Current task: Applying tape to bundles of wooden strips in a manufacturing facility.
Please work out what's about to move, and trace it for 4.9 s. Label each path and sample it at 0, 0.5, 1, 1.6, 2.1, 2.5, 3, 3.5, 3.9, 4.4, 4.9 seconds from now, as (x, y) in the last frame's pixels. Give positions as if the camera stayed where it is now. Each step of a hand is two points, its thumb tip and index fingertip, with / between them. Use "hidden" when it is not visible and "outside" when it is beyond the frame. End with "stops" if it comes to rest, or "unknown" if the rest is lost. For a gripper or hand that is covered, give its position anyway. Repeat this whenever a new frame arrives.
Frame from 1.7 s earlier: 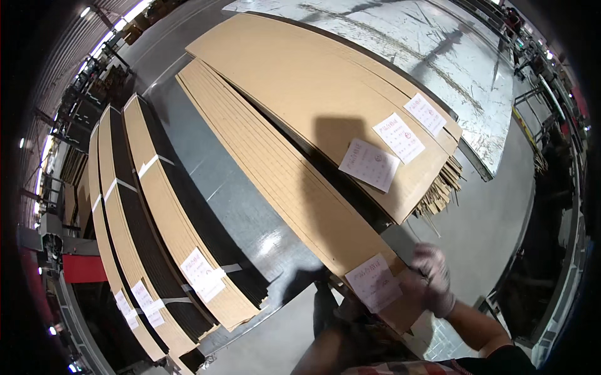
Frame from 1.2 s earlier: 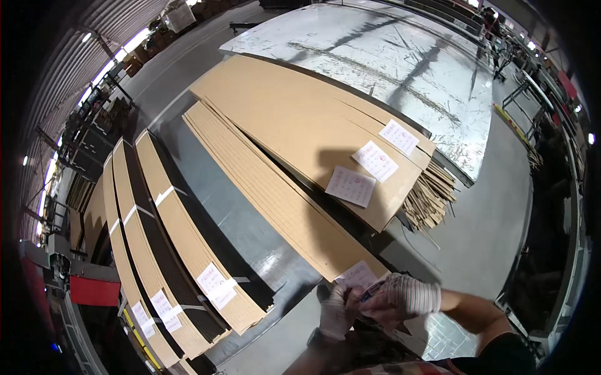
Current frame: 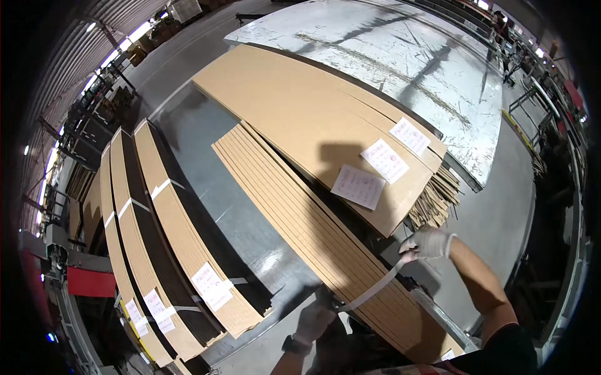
bundle of wooden strips: (338, 262) (327, 254) (339, 265) (391, 316) (401, 323) (375, 301) (412, 331) (375, 318) (184, 218) (143, 193) (143, 193)
roll of white tape: (412, 247) (309, 319) (394, 255) (396, 283) (417, 257) (409, 269) (398, 283) (397, 275) (396, 268) (394, 259) hidden
left hand: (341, 315)/(340, 313) (308, 314)/(328, 309) (345, 285)/(325, 274) (370, 308)/(349, 293) (347, 339)/(340, 344) (339, 321)/(357, 326) (357, 301)/(354, 287) (297, 276)/(313, 265) (284, 340)/(293, 329) (349, 327)/(349, 316) (388, 174)/(384, 169)
right hand: (400, 269)/(396, 266) (364, 314)/(383, 284) (390, 270)/(395, 267) (391, 304)/(389, 277) (414, 281)/(404, 277) (365, 326)/(383, 298) (400, 295)/(396, 290) (457, 357)/(440, 342) (217, 250)/(229, 246) (382, 255)/(384, 251) (382, 199)/(385, 200)

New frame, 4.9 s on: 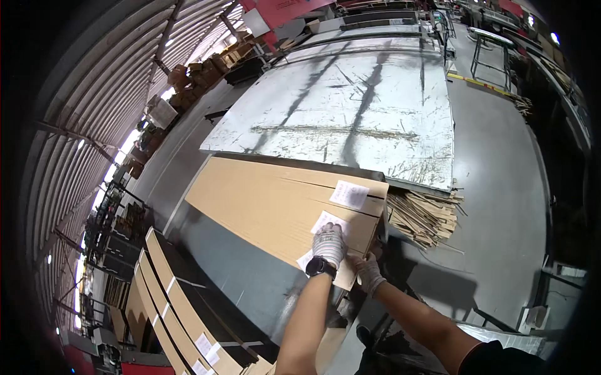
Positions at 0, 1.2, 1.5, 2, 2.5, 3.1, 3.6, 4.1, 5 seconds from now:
bundle of wooden strips: (254, 228) (271, 272) (271, 272) (271, 272) (286, 270) (323, 297) (323, 297) (319, 297) (326, 307)
roll of white tape: hidden (392, 299) (385, 289) (349, 328) (387, 291) (367, 337) (392, 291) (385, 292) (369, 295)
left hand: (341, 235)/(339, 232) (343, 358)/(343, 362) (379, 333)/(370, 329) (347, 328)/(356, 332) (366, 325)/(343, 314) (367, 361)/(361, 361) (360, 334)/(353, 329) (368, 289)/(359, 293) (342, 343)/(347, 349)
right hand: (350, 254)/(360, 251) (394, 319)/(379, 312) (382, 304)/(381, 300) (351, 347)/(350, 312) (375, 304)/(386, 302) (370, 345)/(357, 341) (387, 300)/(384, 297) (383, 288)/(388, 282) (363, 344)/(371, 305)

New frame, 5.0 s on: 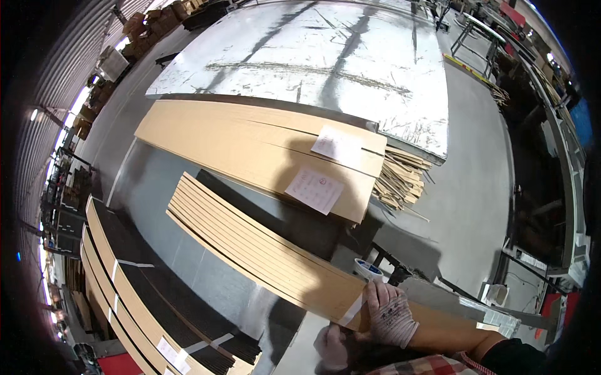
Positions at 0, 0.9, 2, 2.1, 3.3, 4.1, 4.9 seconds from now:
bundle of wooden strips: (315, 286) (309, 278) (393, 314) (403, 316) (344, 296) (399, 317) (156, 254)
roll of white tape: (368, 270) (346, 348) (382, 275) (382, 277) (368, 312) hidden hidden
left hand: (337, 329)/(343, 334) (349, 332)/(355, 331) (349, 306)/(343, 297) (356, 309)/(346, 300) (354, 319)/(358, 314) (319, 301)/(322, 283) (296, 334)/(306, 329)
right hand: (362, 328)/(373, 283) (365, 330)/(366, 286) (383, 307)/(370, 289) (370, 295)/(365, 274) (366, 318)/(369, 291) (463, 330)/(449, 314) (454, 259)/(456, 257)

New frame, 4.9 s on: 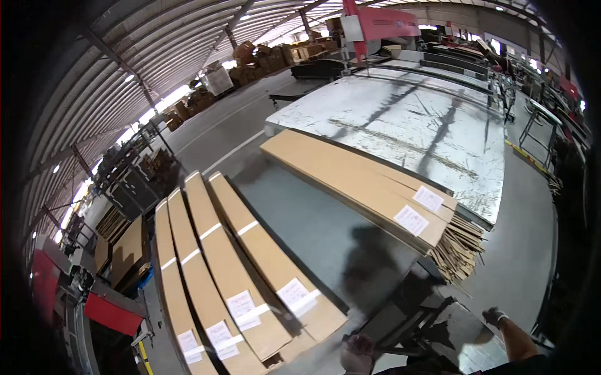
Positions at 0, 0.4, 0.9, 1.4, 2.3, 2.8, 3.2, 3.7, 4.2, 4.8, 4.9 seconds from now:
bundle of wooden strips: (346, 178) (346, 178) (354, 181) (353, 201) (367, 222) (365, 215) (362, 216) (398, 239) (421, 239) (410, 246) (412, 240)
roll of white tape: hidden hidden hidden hidden (451, 249) (415, 287) (449, 247) (456, 252) (465, 258) (458, 260) (457, 260)
left hand: (346, 341)/(358, 336) (426, 244)/(420, 231) (420, 208)/(416, 207) (415, 254)/(405, 254) (422, 291)/(422, 291) (392, 284)/(420, 286) (424, 263)/(405, 263) (461, 293)/(443, 285) (463, 277)/(446, 276) (421, 303)/(413, 307) (416, 296)/(414, 299)
right hand: (484, 313)/(485, 312) (492, 308)/(493, 304) (428, 235)/(420, 237) (436, 246)/(430, 254) (448, 254)/(445, 259) (440, 282)/(437, 260) (447, 252)/(444, 252) (449, 244)/(446, 238) (470, 268)/(459, 271) (449, 276)/(453, 257) (443, 283)/(450, 255)

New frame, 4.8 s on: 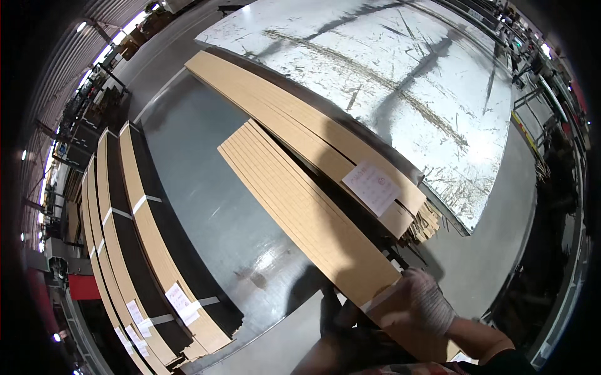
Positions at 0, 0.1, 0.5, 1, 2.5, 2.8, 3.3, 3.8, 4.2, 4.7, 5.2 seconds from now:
bundle of wooden strips: (338, 253) (343, 248) (349, 258) (355, 262) (388, 288) (396, 311) (418, 330) (254, 316) (118, 220) (124, 209) (124, 209)
bundle of wooden strips: (299, 125) (299, 125) (299, 125) (299, 125) (299, 125) (299, 125) (299, 125) (299, 125) (299, 125) (299, 125) (286, 148)
roll of white tape: (399, 310) (397, 309) (390, 308) (413, 251) hidden (396, 303) (423, 280) (292, 276) (190, 253) (458, 194) (393, 223)
left hand: (358, 297)/(352, 290) (344, 304)/(348, 295) (370, 293)/(353, 298) (362, 286)/(351, 271) (358, 300)/(363, 299) (375, 298)/(373, 297) (370, 302)/(363, 293) (212, 305)/(241, 286) outside (352, 236)/(345, 227) (349, 234)/(337, 226)
right hand: (385, 308)/(402, 281) (372, 320)/(396, 284) (396, 311)/(387, 299) (401, 257)/(401, 254) (381, 320)/(398, 286) (381, 328)/(388, 299) (418, 287)/(419, 276) (359, 347)/(357, 324) (170, 272)/(181, 257) (440, 202)/(441, 190) (390, 234)/(385, 223)

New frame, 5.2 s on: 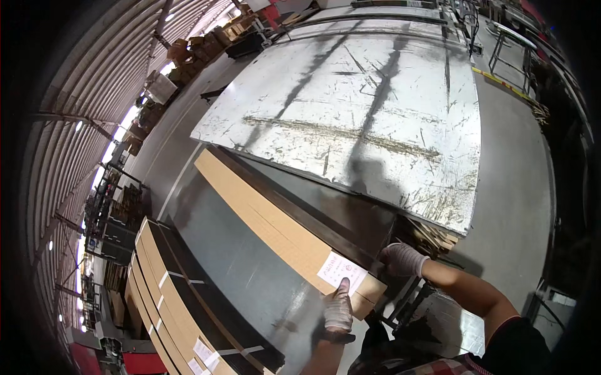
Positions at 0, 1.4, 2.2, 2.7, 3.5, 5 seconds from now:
bundle of wooden strips: (277, 230) (299, 256) (318, 266) (310, 263) (323, 261) (303, 256)
roll of white tape: (387, 256) (422, 282) hidden hidden hidden (408, 281)
left hand: (345, 279)/(337, 275) (401, 315)/(383, 307) (369, 317)/(378, 302) (364, 318)/(374, 302) (376, 308)/(383, 295) (379, 316)/(385, 307)
right hand: (386, 266)/(380, 258) (419, 315)/(409, 301) (398, 314)/(398, 301) (392, 313)/(393, 297) (396, 304)/(398, 299) (396, 319)/(387, 294)

